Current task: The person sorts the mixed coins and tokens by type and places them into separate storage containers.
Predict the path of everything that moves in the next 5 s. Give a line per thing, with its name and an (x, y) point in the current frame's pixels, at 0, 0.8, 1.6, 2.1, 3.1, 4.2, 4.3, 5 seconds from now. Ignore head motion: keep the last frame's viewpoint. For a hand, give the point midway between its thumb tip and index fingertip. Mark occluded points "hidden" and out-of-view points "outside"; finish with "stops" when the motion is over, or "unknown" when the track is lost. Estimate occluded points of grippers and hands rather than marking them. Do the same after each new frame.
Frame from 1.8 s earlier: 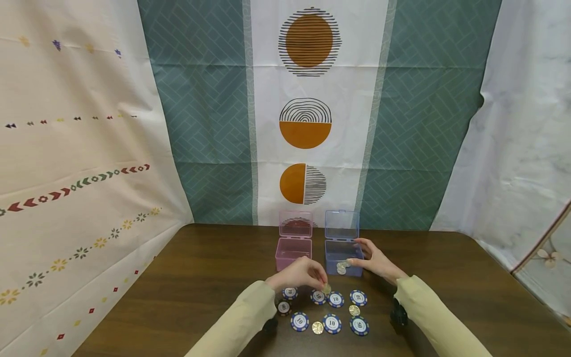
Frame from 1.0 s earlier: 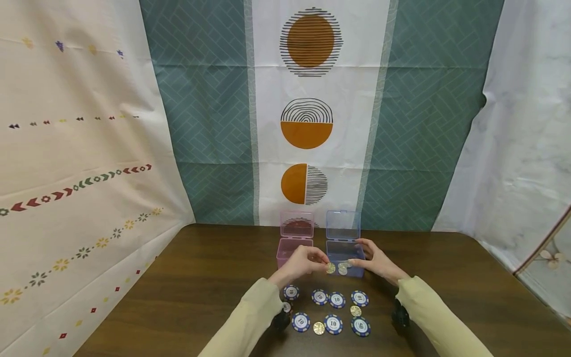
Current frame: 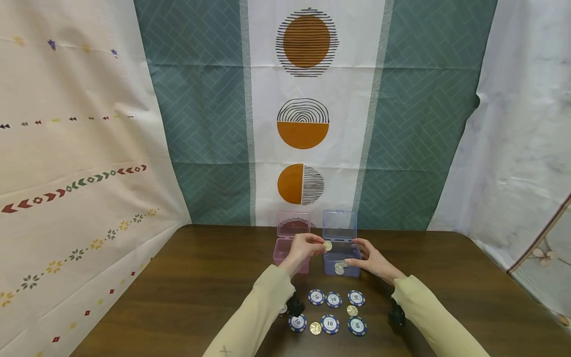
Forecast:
gold coin: (327, 245) (332, 243) (335, 262) stops
gold coin: (315, 328) (315, 328) (315, 328) (315, 328) (315, 328) (316, 321) (316, 321) (316, 312)
left hand: (323, 245) (325, 244) (324, 267) (321, 289) (312, 315) (316, 322) (315, 321) (315, 310)

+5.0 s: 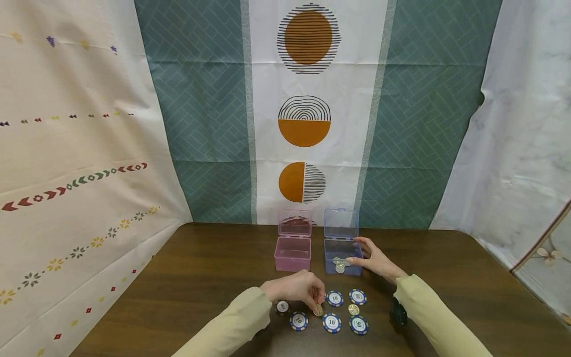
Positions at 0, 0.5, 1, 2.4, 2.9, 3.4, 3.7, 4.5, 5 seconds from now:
gold coin: (318, 311) (317, 298) (321, 279) (320, 248) (326, 241) (331, 242) (331, 248) (332, 263) (332, 263)
left hand: (316, 309) (314, 296) (317, 279) (316, 247) (322, 242) (327, 242) (328, 243) (340, 252) (342, 272)

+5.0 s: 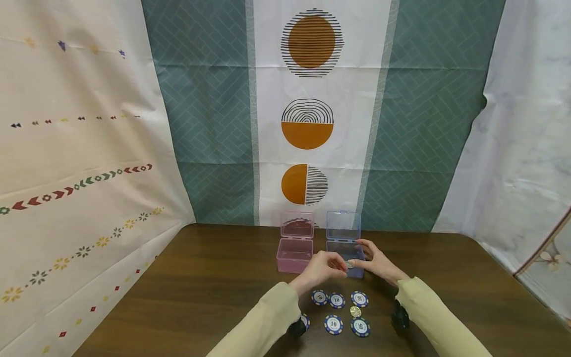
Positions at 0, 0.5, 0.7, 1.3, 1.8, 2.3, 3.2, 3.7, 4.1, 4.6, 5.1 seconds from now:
gold coin: (355, 311) (355, 311) (355, 311) (356, 311) (354, 312) (353, 311) (352, 288) (347, 265) (341, 252) (338, 247) (337, 247)
left hand: (344, 273) (350, 301) (351, 307) (355, 311) (353, 313) (352, 311) (349, 286) (343, 265) (336, 252) (333, 247) (332, 245)

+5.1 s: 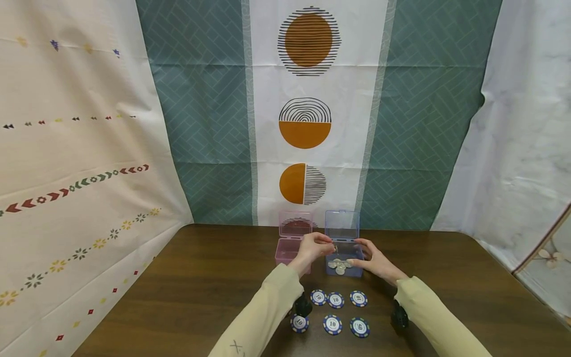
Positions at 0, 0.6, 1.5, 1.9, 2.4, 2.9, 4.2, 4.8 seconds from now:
left hand: (331, 245) (324, 239) (292, 229) (281, 230) (280, 237) (278, 245) (282, 249) (282, 250)

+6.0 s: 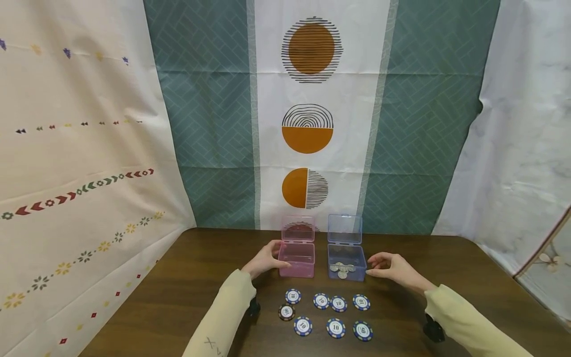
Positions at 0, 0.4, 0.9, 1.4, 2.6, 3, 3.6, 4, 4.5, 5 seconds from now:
blue and white poker chip: (361, 301) (361, 301) (361, 301) (361, 301) (359, 298) (357, 297) (354, 293) (344, 276) (329, 258) (314, 246)
right hand: (367, 267) (366, 284) (364, 295) (360, 300) (359, 299) (356, 299) (352, 296) (343, 280) (328, 262) (312, 250)

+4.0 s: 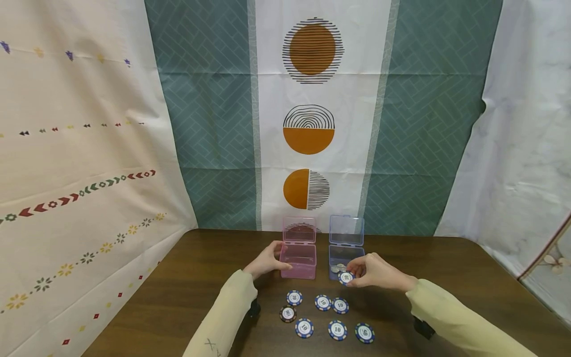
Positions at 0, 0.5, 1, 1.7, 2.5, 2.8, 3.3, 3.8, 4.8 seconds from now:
blue and white poker chip: (345, 278) (331, 259) (315, 247) (306, 247) (307, 265) stops
right hand: (345, 281) (330, 263) (314, 251) (303, 252) (307, 253) (312, 261) (315, 272) (321, 293) (320, 302)

